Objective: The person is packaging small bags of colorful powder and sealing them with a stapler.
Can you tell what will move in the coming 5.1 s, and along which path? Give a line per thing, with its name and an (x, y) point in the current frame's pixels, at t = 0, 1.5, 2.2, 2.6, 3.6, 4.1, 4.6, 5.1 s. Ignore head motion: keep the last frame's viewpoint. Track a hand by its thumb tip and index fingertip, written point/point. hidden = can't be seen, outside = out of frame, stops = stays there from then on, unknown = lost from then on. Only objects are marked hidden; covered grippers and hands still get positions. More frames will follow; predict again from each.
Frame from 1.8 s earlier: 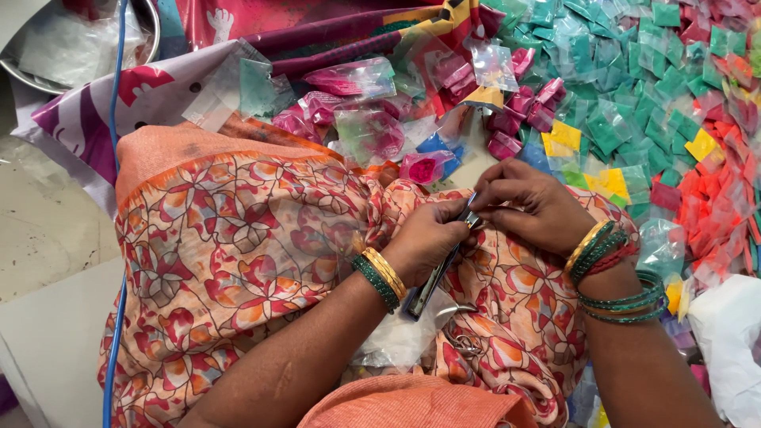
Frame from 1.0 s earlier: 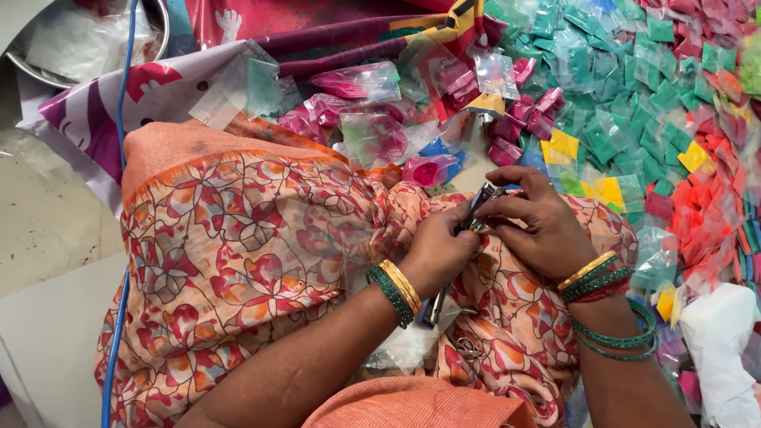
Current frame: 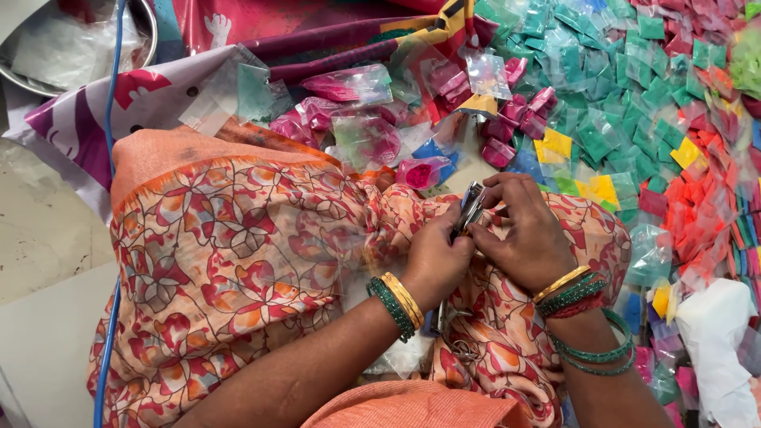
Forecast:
blue and metal stapler: (455, 244) (447, 252) (454, 254) (450, 251) (442, 257) (435, 264) stops
left hand: (469, 236)/(475, 205) (464, 231)/(474, 214) (468, 232)/(480, 211) (469, 233)/(478, 218) (458, 238)/(478, 213) (457, 242)/(474, 213) (456, 243)/(474, 214) (459, 242)/(475, 227)
right hand: (475, 226)/(487, 189) (627, 346)/(627, 338) (558, 331)/(567, 332) (675, 293)/(686, 292) (486, 223)/(480, 211) (477, 228)/(470, 217) stops

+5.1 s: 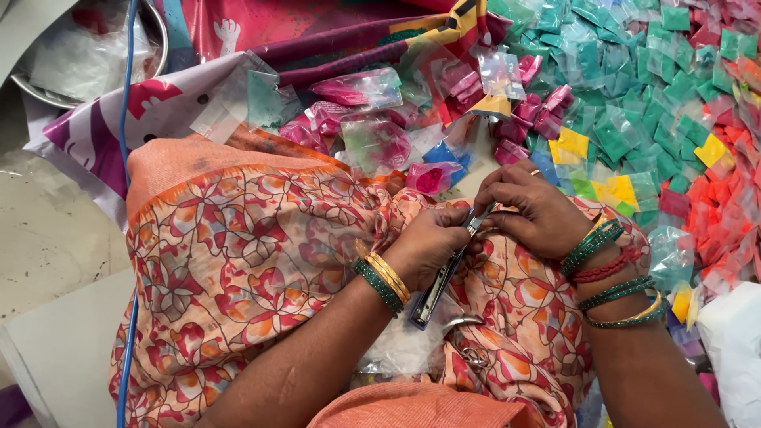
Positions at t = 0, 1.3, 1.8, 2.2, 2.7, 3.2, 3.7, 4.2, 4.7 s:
blue and metal stapler: (448, 262) (453, 254) (456, 249) (462, 245) (483, 210) (481, 191) (513, 182) (667, 246) hidden
left hand: (473, 238)/(489, 222) (473, 235)/(487, 216) (478, 230)/(490, 223) (484, 224)/(500, 214) (488, 187)/(506, 169) (469, 162)/(476, 145) (495, 191)/(511, 174) (531, 217)/(550, 185) (375, 150)/(362, 124)
right hand: (486, 227)/(480, 214) (490, 220)/(484, 209) (538, 183)/(545, 171) (553, 175)/(559, 164) (528, 212)/(519, 181) (492, 232)/(487, 207) (500, 204)/(546, 169) (727, 244)/(700, 214) (563, 347)/(577, 340)

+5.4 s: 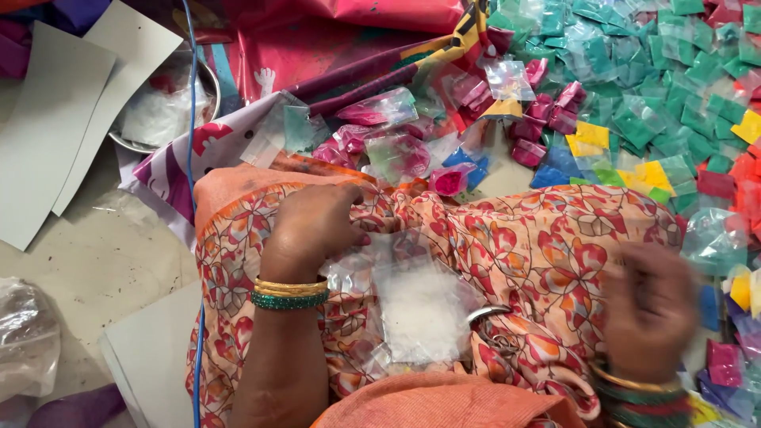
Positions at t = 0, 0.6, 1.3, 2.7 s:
small clear plastic bag: (353, 264) (355, 251) (498, 285) (487, 296)
left hand: (362, 239)/(356, 200) (360, 228)/(365, 220) (393, 285)/(399, 281) (389, 280)/(400, 274)
right hand: (609, 270)/(618, 257) (447, 283)/(450, 242) (536, 263)/(527, 256) (514, 258)/(504, 251)

